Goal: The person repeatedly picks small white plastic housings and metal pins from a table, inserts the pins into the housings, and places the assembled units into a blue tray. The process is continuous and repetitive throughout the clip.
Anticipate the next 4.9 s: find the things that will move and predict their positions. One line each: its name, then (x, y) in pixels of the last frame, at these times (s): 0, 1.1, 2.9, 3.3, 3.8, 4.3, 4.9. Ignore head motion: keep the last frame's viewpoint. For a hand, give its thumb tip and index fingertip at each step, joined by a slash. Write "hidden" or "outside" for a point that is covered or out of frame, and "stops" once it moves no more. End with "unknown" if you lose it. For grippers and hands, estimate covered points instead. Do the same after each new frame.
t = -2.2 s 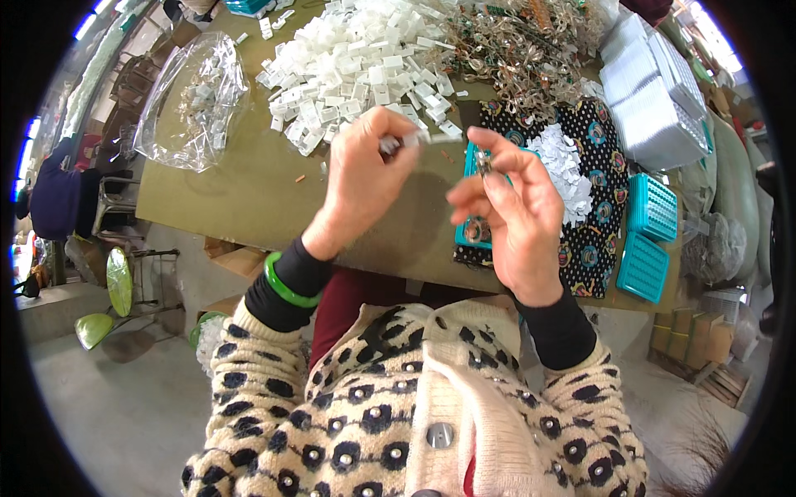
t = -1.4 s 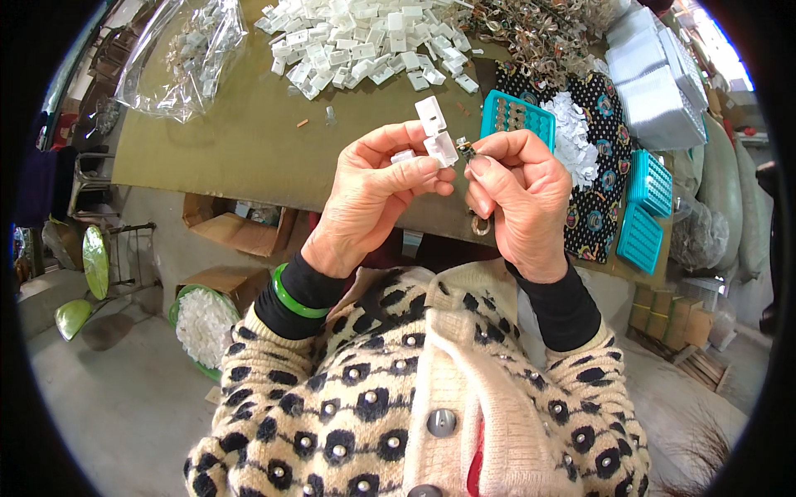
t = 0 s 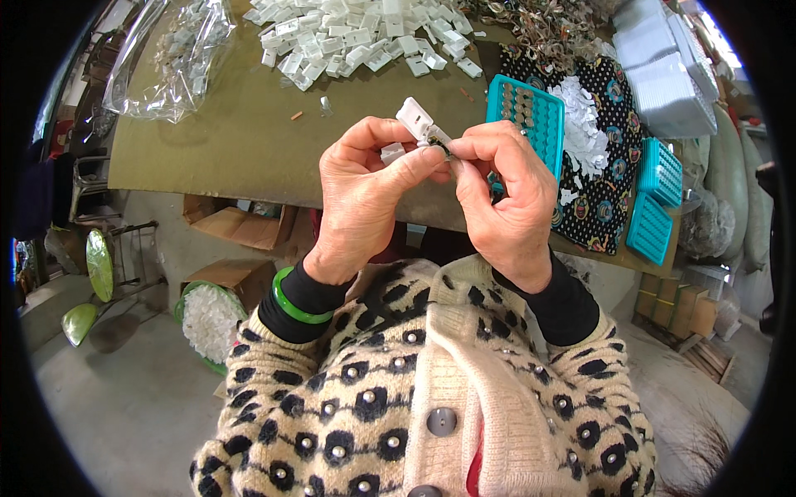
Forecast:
white hinged plastic housing: (424, 127) (437, 132) (446, 143) (442, 147) (440, 144) (425, 137) (433, 145)
small white plastic housing: (392, 153) (399, 155) (398, 169) (395, 172) (393, 169) (392, 162) (396, 161)
small circuit board with wired LED ring: (442, 148) (449, 145) (457, 158) (457, 159) (448, 161) (445, 157) (449, 153)
left hand: (433, 155)/(417, 137) (438, 152)/(428, 134) (440, 171)/(438, 147) (440, 176)/(437, 153) (437, 175)/(432, 152) (435, 160)/(426, 144) (439, 156)/(431, 139)
right hand: (462, 157)/(461, 149) (458, 154)/(456, 136) (473, 161)/(471, 159) (474, 160)/(467, 167) (465, 167)/(460, 168) (454, 167)/(457, 148) (451, 162)/(456, 151)

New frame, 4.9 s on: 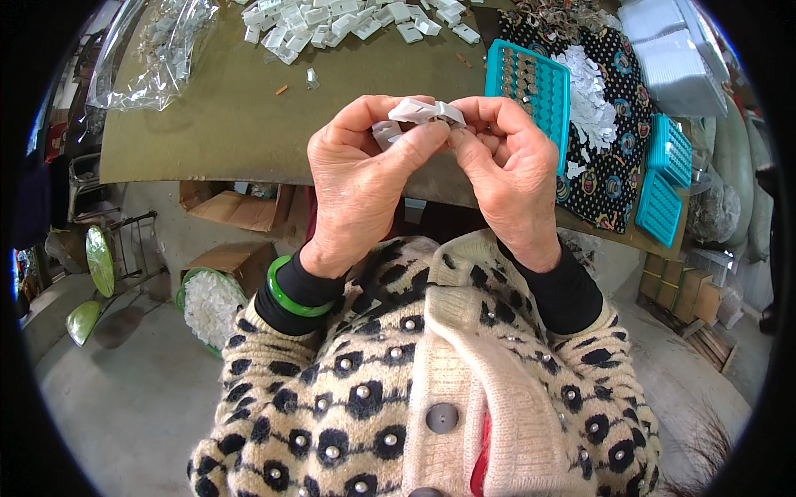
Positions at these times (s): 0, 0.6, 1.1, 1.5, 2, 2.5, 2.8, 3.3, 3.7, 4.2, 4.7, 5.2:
white hinged plastic housing: (427, 112) (432, 138) (396, 112) (401, 99) (441, 134) (456, 151) (451, 119) (455, 97) (456, 95) (457, 108) stops
small white plastic housing: (386, 130) (383, 149) (381, 164) (390, 162) (402, 158) (409, 143) (414, 135) (420, 122) (413, 125) (410, 143) stops
small circuit board with wired LED ring: (444, 121) (342, 109) (422, 134) (423, 138) (450, 211) (441, 225) (448, 200) (460, 190) (460, 181) (445, 193) (444, 193) (449, 190)
silver button cell battery: hidden hidden hidden hidden hidden hidden hidden hidden (531, 86) (461, 119) (459, 124) (462, 125)
left hand: (433, 123)/(423, 106) (428, 137)/(416, 129) (390, 114)/(395, 91) (399, 110)/(404, 94) (435, 152)/(441, 131) (454, 164)/(458, 149) (454, 134)/(456, 118) (450, 120)/(454, 95) (452, 125)/(452, 89) (458, 141)/(458, 111) stops
right hand: (447, 130)/(452, 119) (453, 127)/(459, 129) (438, 143)/(448, 136) (448, 143)/(439, 122) (526, 118)/(531, 116) (534, 68)/(533, 66) (526, 71)/(532, 68) (536, 80)/(530, 71) (539, 85)/(538, 81) (475, 128)/(468, 109) (478, 125)/(471, 112) (483, 126)/(483, 114)

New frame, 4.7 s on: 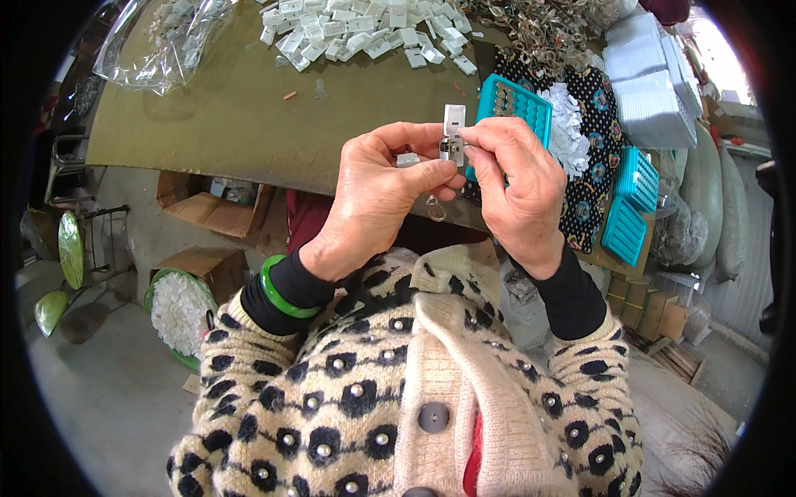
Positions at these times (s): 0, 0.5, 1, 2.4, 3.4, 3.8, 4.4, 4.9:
white hinged plastic housing: (453, 134) (457, 135) (462, 139) (449, 152) (468, 135) (469, 135) (474, 152) (461, 146)
small white plastic housing: (407, 159) (411, 157) (417, 161) hidden (430, 185) (435, 184) (420, 171) (418, 171)
small circuit board with wired LED ring: (435, 207) (441, 204) (448, 214) (437, 233) (468, 216) (467, 217) (456, 227) (434, 233)
silver button cell battery: (456, 147) (457, 148) hidden hidden (469, 157) (470, 159) (462, 164) (454, 168)
silver button cell battery: hidden hidden hidden (516, 122) (483, 147) (480, 142) (467, 150) (456, 157)
left hand: (452, 166)/(452, 136) (455, 165)/(454, 134) (459, 163)/(458, 141) (446, 168)/(445, 156) (453, 148)/(467, 133) (452, 150)/(465, 135) (454, 171)/(465, 153) (438, 157)/(446, 142)
right hand: (472, 149)/(469, 137) (476, 150)/(479, 139) (476, 161)/(478, 150) (519, 128)/(518, 120) (492, 151)/(496, 141) (486, 145)/(495, 136) (482, 166)/(484, 145) (481, 137)/(476, 110)

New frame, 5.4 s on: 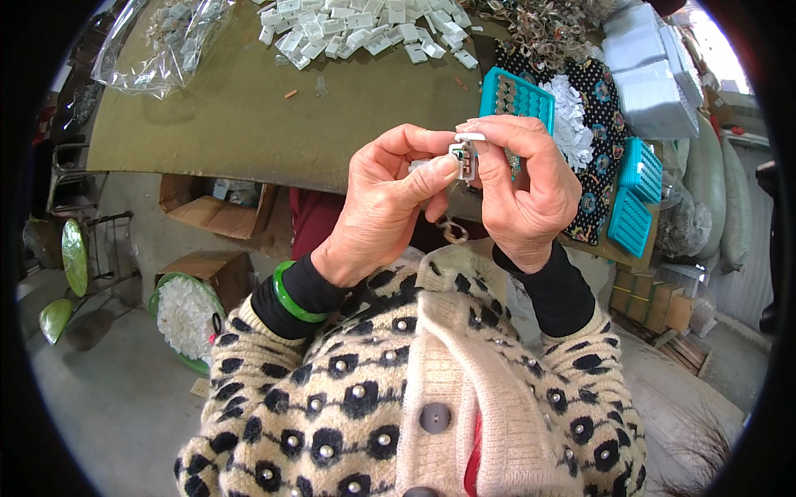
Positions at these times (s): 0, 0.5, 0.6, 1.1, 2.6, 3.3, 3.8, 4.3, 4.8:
white hinged plastic housing: (466, 153) (459, 168) (463, 171) (473, 173) (449, 161) (457, 167) (461, 166) (471, 166) (472, 169)
small white plastic housing: (418, 165) hidden hidden hidden (427, 186) (428, 189) (434, 188) (440, 188) (443, 191)
small circuit board with wired LED ring: (453, 230) (440, 252) (429, 231) (438, 165) (457, 221) (459, 227) (456, 221) (467, 218) (469, 222)
small white insulating tab: hidden hidden hidden hidden hidden (560, 188) (573, 178) (501, 160) (489, 167)
left hand: (446, 159)/(454, 140) (443, 148)/(446, 162) (444, 151)/(444, 170) (453, 149)/(454, 172) (438, 153)/(446, 141) (439, 154)/(451, 148) (445, 157)/(456, 147) (457, 153)/(469, 143) (461, 151)/(472, 149)
right hand: (484, 137)/(482, 127) (444, 172)/(458, 142) (445, 172)/(461, 147) (456, 172)/(476, 155) (575, 191)/(577, 195) (567, 195)/(569, 187) (575, 181)/(576, 177) (512, 164)/(512, 155) (501, 171)/(498, 160)

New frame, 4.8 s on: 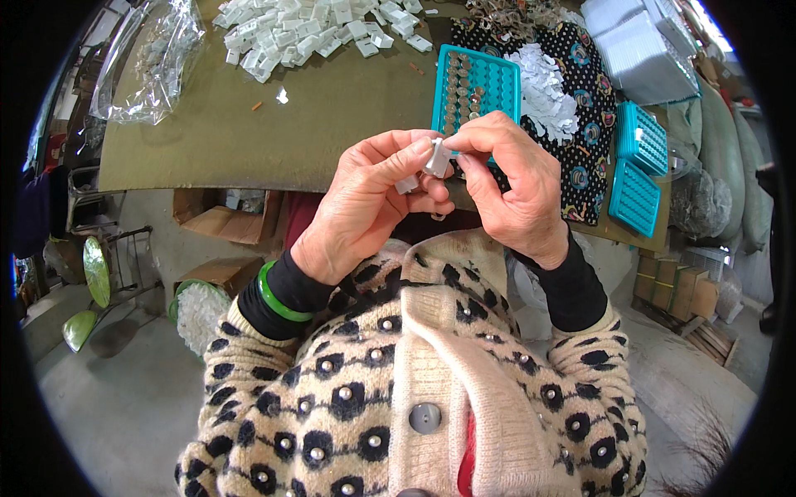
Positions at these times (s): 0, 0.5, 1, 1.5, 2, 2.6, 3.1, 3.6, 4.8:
white hinged plastic housing: (437, 158) (432, 171) (425, 166) (412, 157) (398, 124) (377, 157) (369, 140) (361, 121) hidden
small white plastic housing: (407, 184) (400, 187) (393, 191) (382, 171) (372, 152) (365, 139) (357, 127) hidden hidden
small circuit board with wired LED ring: (438, 214) (428, 219) (419, 224) (420, 208) (421, 192) (421, 166) (406, 137) (411, 156) (382, 149)
small circuit board with wired LED ring: hidden hidden hidden hidden hidden outside (486, 60) (427, 113) (413, 134)
small white insulating tab: (450, 153) (443, 158) (437, 163) hidden hidden hidden hidden hidden hidden
left hand: (419, 140)/(435, 136) (420, 155)/(427, 158) (409, 150)/(423, 152) (399, 142)/(410, 136) (375, 104)/(401, 105) (391, 122)/(394, 116) (373, 69)/(396, 72) (407, 103)/(410, 86) (373, 101)/(379, 104)
right hand: (467, 156)/(456, 144) (454, 165)/(449, 160) (450, 166)/(448, 158) (437, 152)/(433, 145) outside outside (517, 60)/(523, 75) (433, 128)/(438, 114) (430, 144)/(426, 133)

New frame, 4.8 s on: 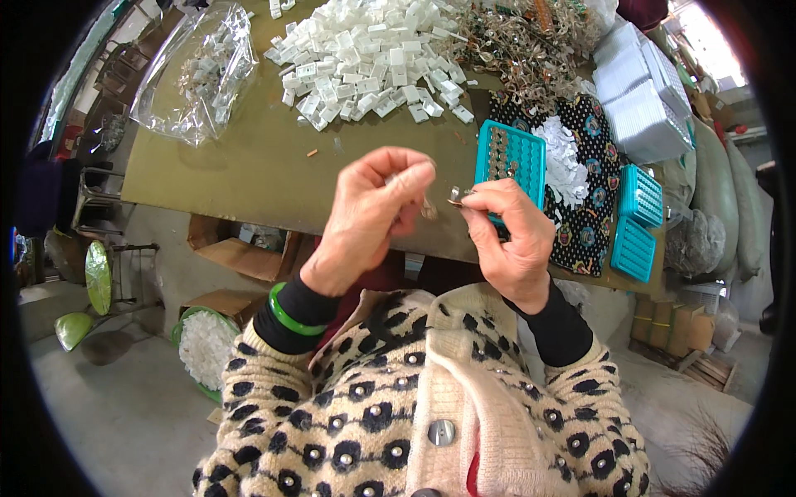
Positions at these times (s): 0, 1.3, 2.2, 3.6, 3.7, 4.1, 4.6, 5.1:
small circuit board with wired LED ring: (458, 198) (467, 133) (441, 190) (442, 188) (441, 191) (454, 243) (446, 260) (448, 266)
white hinged plastic housing: hidden (461, 193) (429, 176) (428, 176) (426, 175) (429, 187) (440, 203) (454, 209)
left hand: (425, 165)/(426, 168) (446, 197)/(461, 184) (421, 208)/(420, 176) (427, 187)/(424, 186) (426, 188)/(423, 180) (429, 202)/(428, 186) (440, 215)/(440, 208) (454, 227)/(445, 212)
right hand: (469, 207)/(470, 198) (465, 147)/(475, 140) (454, 202)/(456, 199) (453, 199)/(459, 198) (450, 202)/(451, 201) (490, 205)/(493, 189) (518, 166)/(524, 166) (521, 172)/(520, 171)

